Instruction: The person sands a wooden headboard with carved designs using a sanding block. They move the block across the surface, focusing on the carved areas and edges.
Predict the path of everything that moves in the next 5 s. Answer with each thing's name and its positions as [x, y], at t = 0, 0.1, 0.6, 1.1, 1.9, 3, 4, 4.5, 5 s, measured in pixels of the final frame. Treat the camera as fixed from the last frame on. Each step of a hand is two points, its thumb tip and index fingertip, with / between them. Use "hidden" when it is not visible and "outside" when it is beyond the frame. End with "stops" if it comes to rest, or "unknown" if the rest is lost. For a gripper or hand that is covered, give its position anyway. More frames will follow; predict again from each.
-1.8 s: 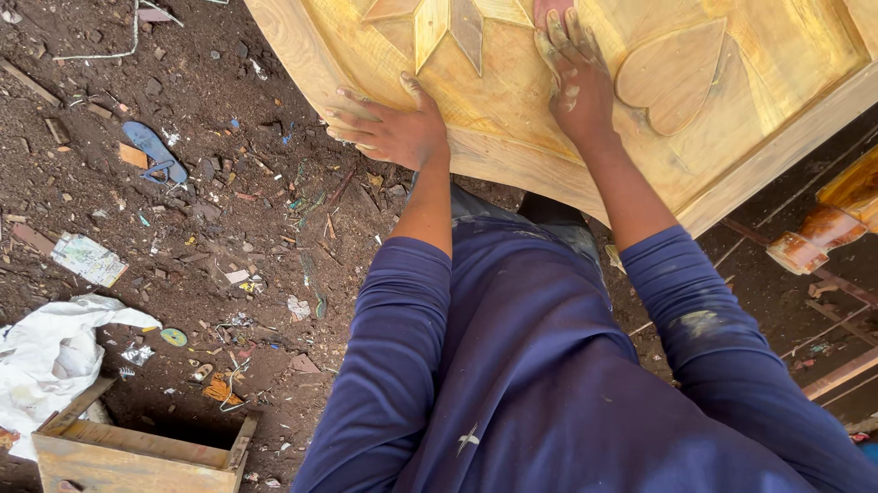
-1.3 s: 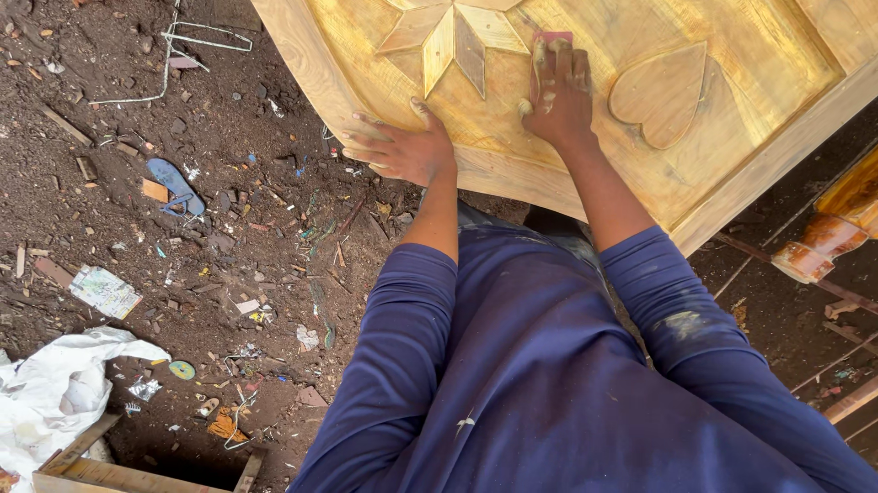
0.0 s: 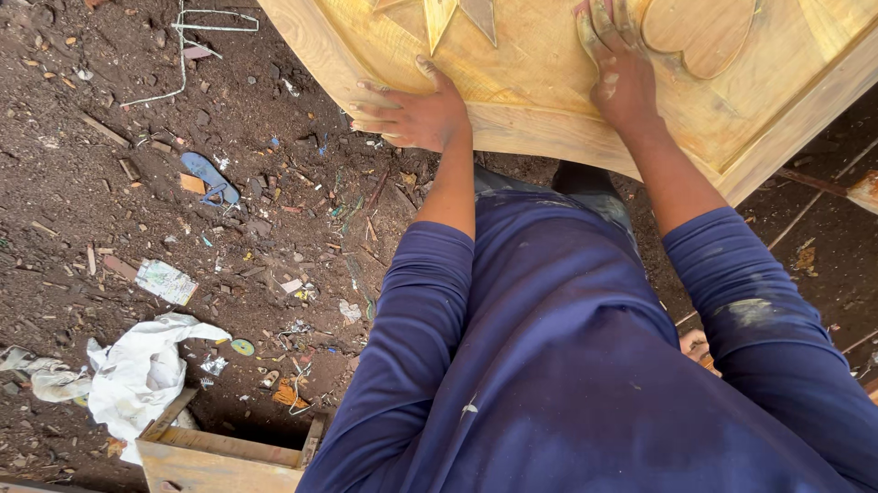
sanding block with pink sandpaper: [590, 14] [572, 22] [520, 51] [543, 37] [582, 14] [654, 45] [603, 70] [606, 65] [618, 74]
left hand: [418, 54]/[354, 82] [418, 54]/[354, 82] [403, 71]/[350, 84] [400, 70]/[347, 86] [407, 63]/[350, 82] [410, 56]/[349, 77] [405, 54]/[346, 77] [408, 56]/[349, 82] [396, 57]/[342, 84]
right hand: [602, 62]/[574, 12] [570, 70]/[553, 25] [555, 72]/[548, 71] [573, 84]/[542, 72] [589, 44]/[577, 36] [646, 54]/[668, 13] [604, 112]/[602, 91] [608, 121]/[606, 76] [625, 100]/[639, 76]

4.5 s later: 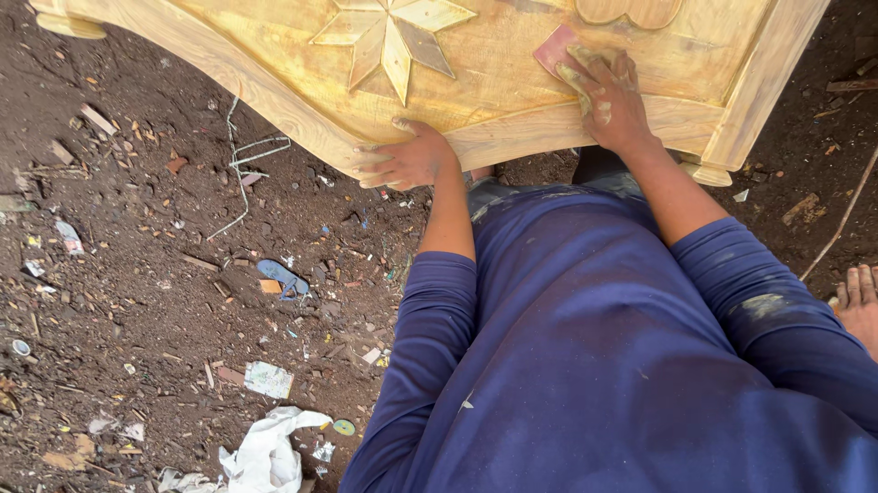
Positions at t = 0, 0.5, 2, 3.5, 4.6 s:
sanding block with pink sandpaper: [565, 58] [594, 59] [649, 58] [593, 70] [622, 93]
left hand: [401, 117]/[362, 152] [392, 121]/[358, 156] [390, 117]/[347, 148] [380, 122]/[338, 150] [286, 266]/[298, 258]
right hand: [591, 103]/[568, 66] [610, 78]/[617, 53] [587, 99]/[599, 54] [581, 104]/[595, 52] [618, 119]/[610, 113]

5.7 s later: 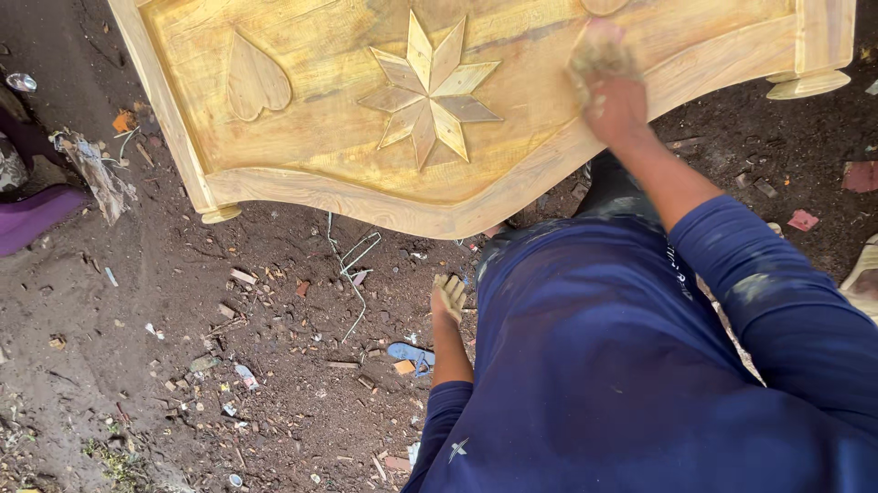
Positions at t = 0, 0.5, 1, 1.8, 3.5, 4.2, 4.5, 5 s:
sanding block with pink sandpaper: [599, 48] [551, 60] [609, 52] [526, 63] hidden [550, 41] [571, 19] [540, 50]
left hand: [433, 269]/[446, 268] [431, 266]/[443, 266] [431, 268]/[442, 266] [424, 252]/[432, 256] [390, 165]/[386, 206] [377, 171]/[380, 206] [374, 173]/[377, 207] [381, 170]/[380, 207]
right hand: [580, 81]/[575, 64] [562, 91]/[549, 53] [604, 61]/[616, 46] [518, 119]/[517, 74] unknown

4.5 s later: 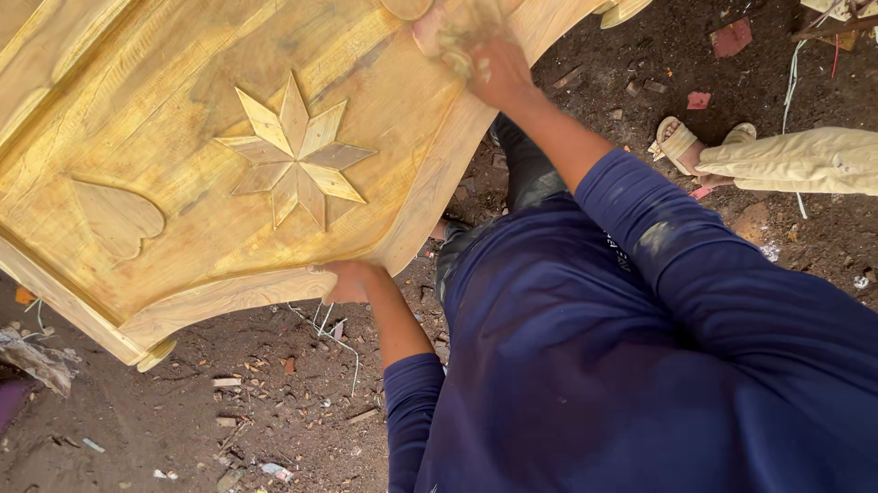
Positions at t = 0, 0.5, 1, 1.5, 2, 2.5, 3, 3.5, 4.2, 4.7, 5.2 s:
sanding block with pink sandpaper: [442, 27] [419, 81] [414, 97] outside [458, 26] [423, 81] [412, 119] [477, 42] [479, 28] [436, 59] [491, 25]
right hand: [476, 70]/[466, 49] [461, 112]/[427, 75] [441, 128]/[403, 99] [525, 7]/outside [472, 80]/[445, 51] [450, 119]/[423, 94] [424, 159]/[406, 124] [512, 93]/[478, 64] [489, 85]/[474, 45] [464, 110]/[437, 77] [488, 69]/[480, 52]

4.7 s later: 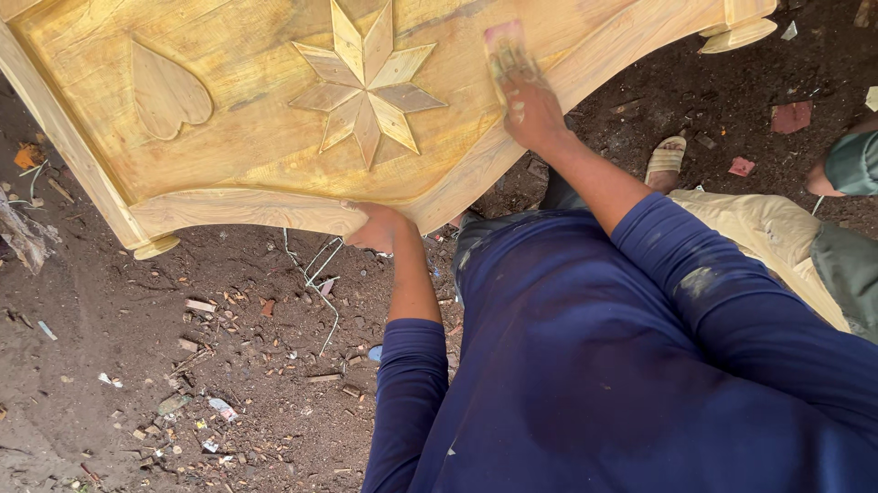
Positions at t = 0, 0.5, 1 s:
sanding block with pink sandpaper: [506, 49] [565, 30] hidden
right hand: [521, 105]/[502, 67] [552, 71]/[547, 54] unknown

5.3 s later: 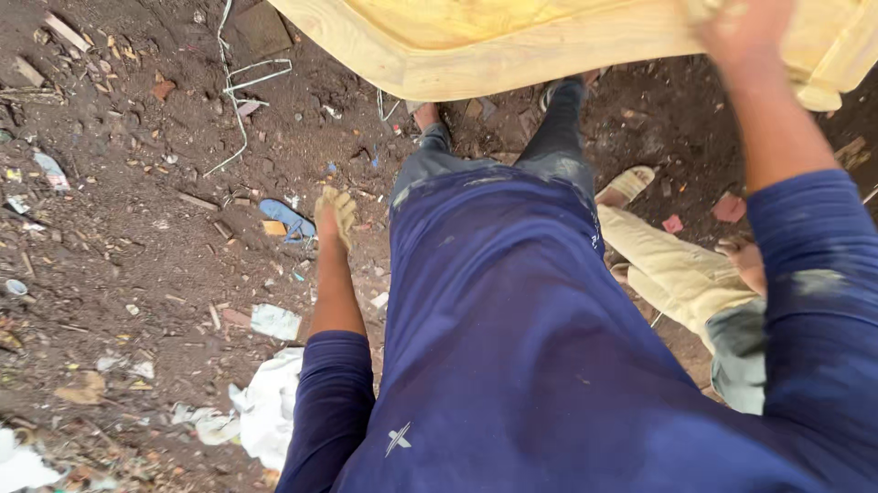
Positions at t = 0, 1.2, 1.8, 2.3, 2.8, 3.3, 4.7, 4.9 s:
sanding block with pink sandpaper: [700, 11] outside [477, 12] [497, 15] outside outside outside outside
left hand: [327, 183]/[337, 182] [349, 278]/[353, 271] [261, 252]/[276, 247] [299, 216]/[311, 215] [250, 234]/[269, 232] [216, 192]/[237, 194] [60, 125]/[90, 128] [42, 123]/[71, 124]
right hand: [699, 22]/outside [504, 27]/[487, 4] [487, 47]/[477, 22] [484, 10]/outside [404, 4]/outside outside outside outside

